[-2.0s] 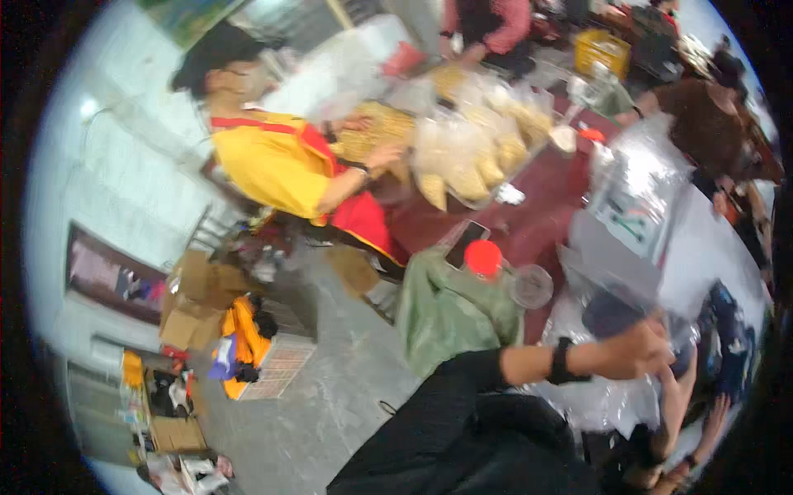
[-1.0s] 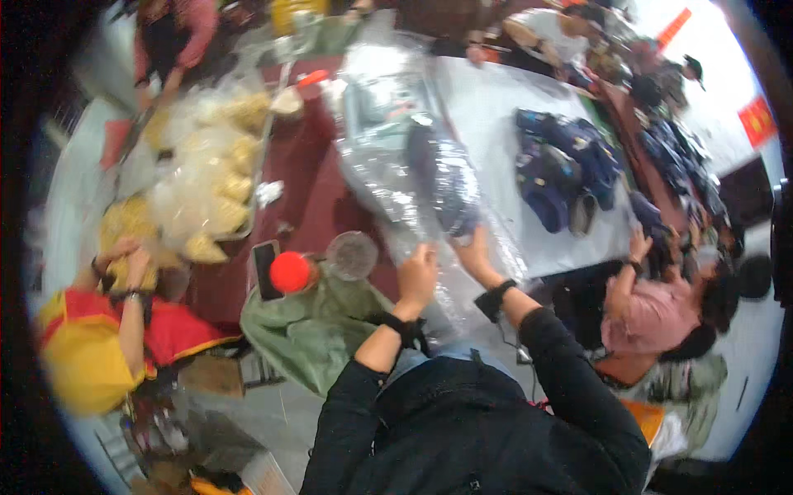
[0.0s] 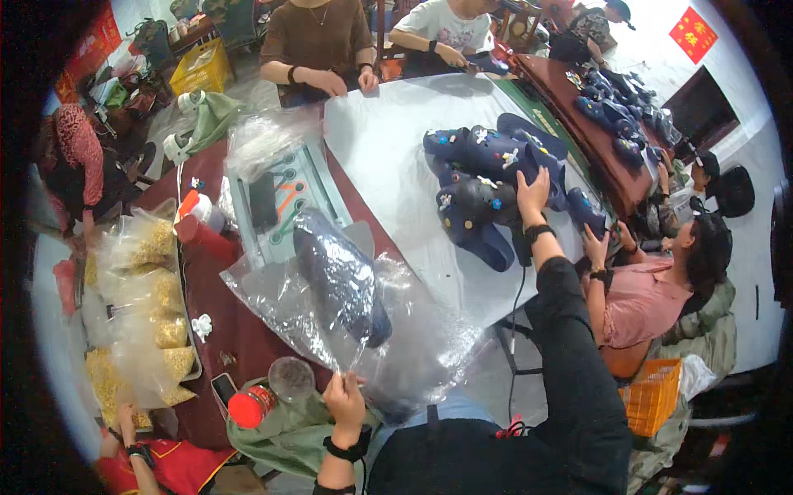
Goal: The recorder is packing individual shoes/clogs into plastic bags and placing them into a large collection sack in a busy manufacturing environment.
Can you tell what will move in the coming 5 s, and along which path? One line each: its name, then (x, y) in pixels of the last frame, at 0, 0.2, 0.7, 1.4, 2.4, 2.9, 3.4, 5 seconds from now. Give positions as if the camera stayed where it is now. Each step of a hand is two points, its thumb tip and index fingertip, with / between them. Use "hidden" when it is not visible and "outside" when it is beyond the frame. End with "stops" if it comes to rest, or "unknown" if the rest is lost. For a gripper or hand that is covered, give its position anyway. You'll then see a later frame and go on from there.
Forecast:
navy blue clog: (341, 278) (336, 285) (332, 290) (320, 292) (291, 295) (305, 276) (292, 301) (348, 467)
clear plastic bag: (310, 291) (305, 298) (306, 297) (299, 295) (292, 317) (313, 303) (304, 322) (339, 465)
navy blue clog with charms: (506, 158) (486, 154) (456, 330) (395, 394) (357, 356) (347, 328) (304, 366) outside
left hand: (352, 371)/(353, 385) (345, 382)/(344, 390) (351, 358)/(338, 360) (363, 348)/(346, 328) (339, 360)/(327, 337) (376, 366)/(365, 346) (356, 369)/(352, 351) (357, 461)/(343, 452)
right hand: (518, 174)/(539, 167) (505, 175)/(516, 167) (481, 352)/(467, 332) (410, 386)/(414, 379) (374, 359)/(360, 351) (361, 346)/(356, 339) (367, 369)/(351, 351) (381, 445)/(366, 444)

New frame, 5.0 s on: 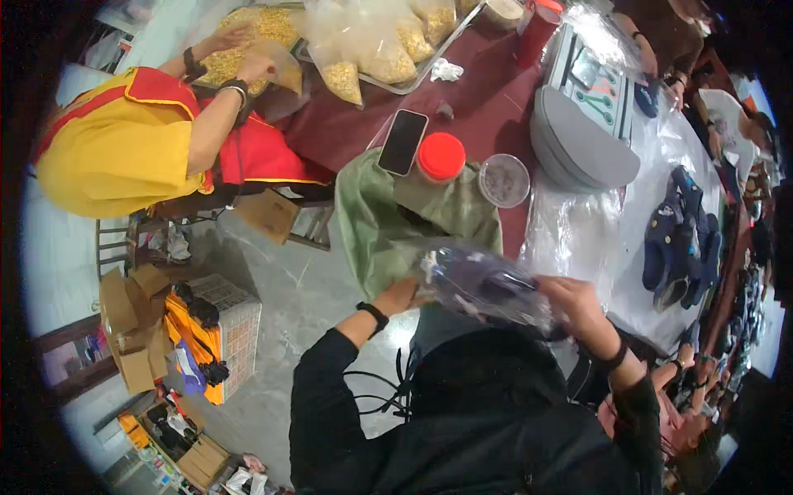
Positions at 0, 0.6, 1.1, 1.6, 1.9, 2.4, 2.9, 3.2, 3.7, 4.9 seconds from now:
navy blue clog: (486, 295) (420, 258) hidden hidden hidden hidden hidden hidden hidden hidden
clear plastic bag: (481, 285) (420, 250) hidden hidden hidden hidden hidden hidden hidden hidden
navy blue clog with charms: (489, 280) (432, 251) hidden hidden hidden hidden hidden hidden hidden hidden
green woven sack: (409, 229) (412, 251) (415, 253) (422, 235) (434, 236) (427, 233) stops
navy blue clog: hidden hidden hidden hidden hidden hidden (715, 243) (715, 243) (696, 224) (584, 362)
left hand: (423, 298)/(419, 279) (405, 348)/(403, 345) (410, 332)/(419, 318) (416, 298)/(410, 291) (482, 279)/(492, 262) (529, 242)/(538, 223) (534, 253)/(546, 239) (525, 286)/(545, 285) (533, 298)/(546, 284) (538, 259)/(548, 251)
right hand: (553, 302)/(546, 289) (431, 258)/(427, 248) (473, 306)/(472, 301) (500, 284)/(498, 270) (563, 277)/(575, 263) (587, 246)/(605, 234) (593, 234)/(610, 222) (644, 236)/(656, 226) (699, 260)/(701, 264) (595, 376)/(589, 369)

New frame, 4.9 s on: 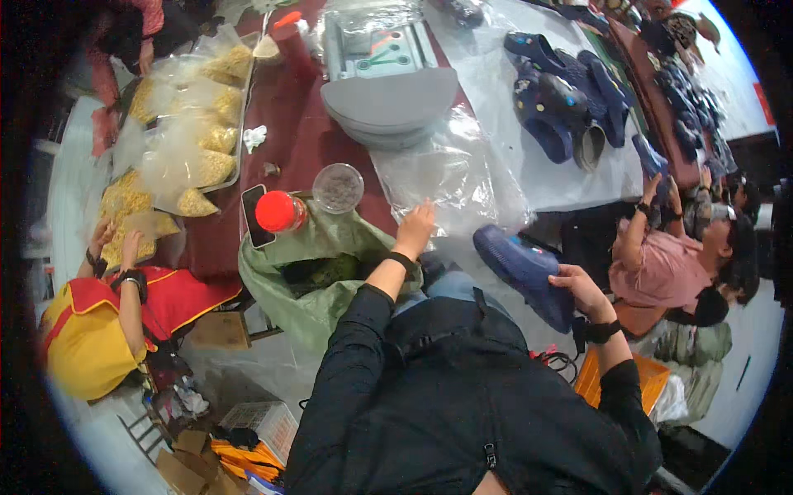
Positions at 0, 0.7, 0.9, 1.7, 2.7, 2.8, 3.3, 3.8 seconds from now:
navy blue clog: (525, 276) (502, 283) (504, 285) (507, 281) (468, 189) (464, 195) (493, 180) (471, 182)
clear plastic bag: (446, 179) (448, 184) (448, 183) (455, 187) (447, 187) (443, 189) (472, 172) (455, 174)
left hand: (426, 221)/(430, 207) (448, 259)/(446, 232) (441, 240)/(445, 220) (474, 240)/(488, 216) (488, 269)/(512, 251) (492, 277)/(516, 261) (471, 256)/(499, 242) (463, 279)/(490, 265)
right hand: (550, 278)/(542, 275) (527, 281)/(518, 281) (528, 285)/(519, 283) (519, 271)/(512, 270) (471, 233)/(481, 207) (470, 242)/(478, 219) (499, 224)/(501, 206) (485, 197)/(470, 197)

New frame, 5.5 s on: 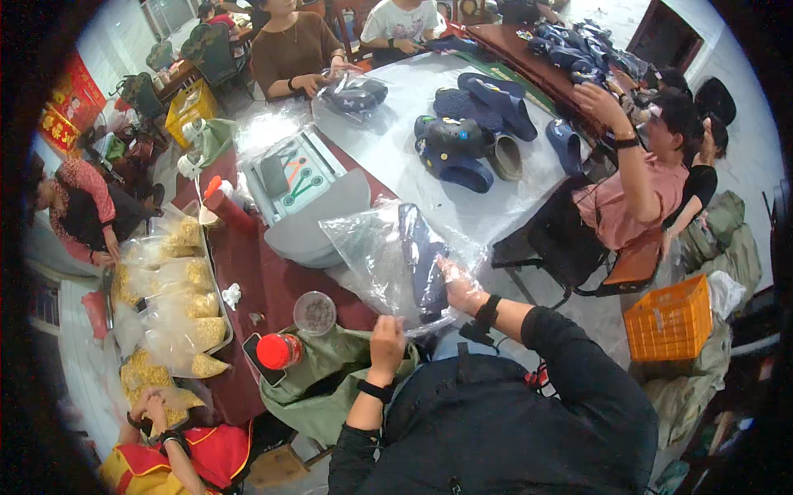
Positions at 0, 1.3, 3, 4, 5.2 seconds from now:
navy blue clog: (423, 260) (401, 303) (417, 221) (421, 218) (419, 226)
clear plastic bag: (396, 262) (391, 297) (398, 220) (404, 226) (407, 228)
navy blue clog with charms: (428, 126) (428, 126) (428, 126) (419, 98) (481, 300)
left hand: (402, 320)/(398, 325) (337, 299)/(338, 309) (429, 269)/(427, 267) (451, 283)/(440, 272) (438, 263)/(434, 253)
right hand: (438, 263)/(431, 262) (472, 279)/(470, 272) (459, 263)/(453, 243) (439, 108)/(444, 101) (502, 336)/(519, 329)

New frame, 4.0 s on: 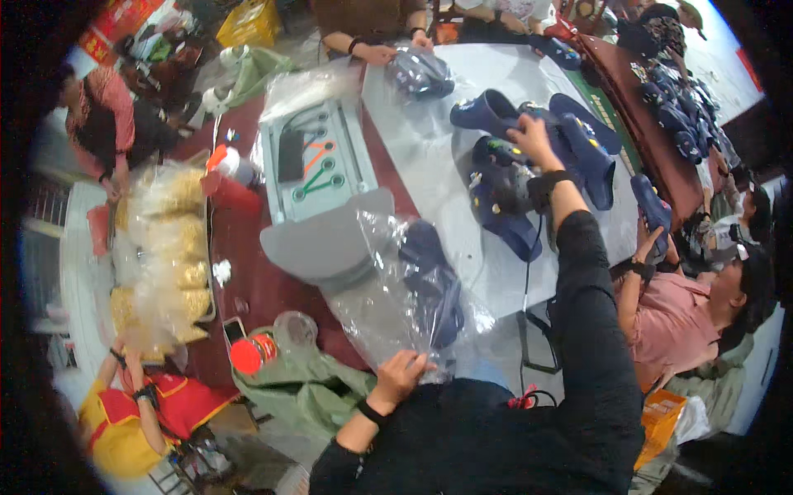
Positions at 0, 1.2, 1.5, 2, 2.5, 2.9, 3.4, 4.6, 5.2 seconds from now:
navy blue clog: (431, 282) (422, 303) (418, 298) (425, 300) (413, 344) (443, 348) (303, 428) hidden hidden
clear plastic bag: (409, 285) (408, 300) (406, 303) (426, 304) (416, 342) (446, 343) (300, 421) hidden hidden
navy blue clog with charms: (487, 115) (456, 384) (452, 353) (440, 296) (419, 336) (438, 339) (293, 413) hidden hidden
left hand: (432, 366)/(425, 357) (427, 344)/(427, 334) (427, 344)/(438, 329) (453, 356)/(463, 341) (450, 371)/(455, 353) (353, 389)/(337, 374) (351, 427)/(337, 409) (355, 437)/(351, 435) (387, 351)/(387, 334)
right hand: (508, 134)/(517, 127) (461, 421)/(478, 425) (458, 392)/(474, 396) (443, 346)/(444, 331) (457, 348)/(474, 321) (504, 338)/(502, 323) (328, 401)/(316, 391) (378, 359)/(365, 345) (408, 366)/(395, 343)

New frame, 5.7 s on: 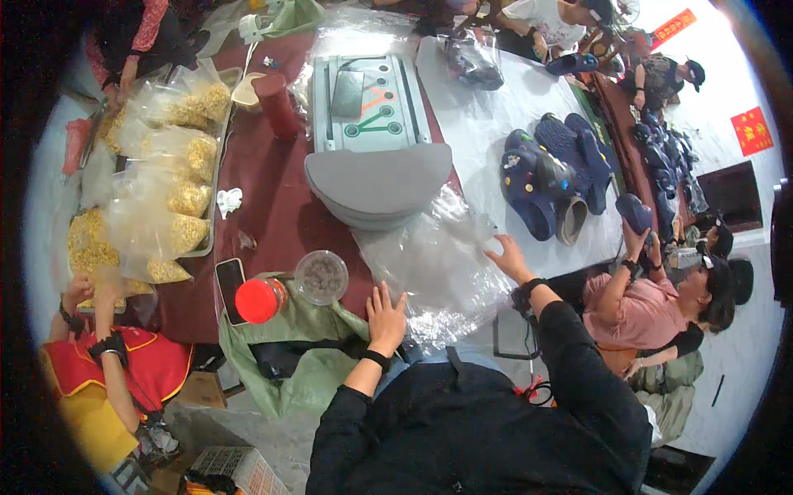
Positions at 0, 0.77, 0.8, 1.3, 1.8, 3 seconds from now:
navy blue clog with charms: (528, 198) (528, 198) (528, 198) (528, 198) (515, 201) (479, 341)
left hand: (401, 312)/(403, 293) (409, 279)/(398, 250) (408, 277)/(397, 249) (399, 267)/(384, 242) (435, 330)/(440, 315) (442, 311)/(454, 293)
right hand: (486, 250)/(496, 234) (454, 233)/(468, 229) (454, 232)/(467, 228) (480, 216)/(494, 208) (532, 222)/(539, 213) (495, 359)/(484, 361)

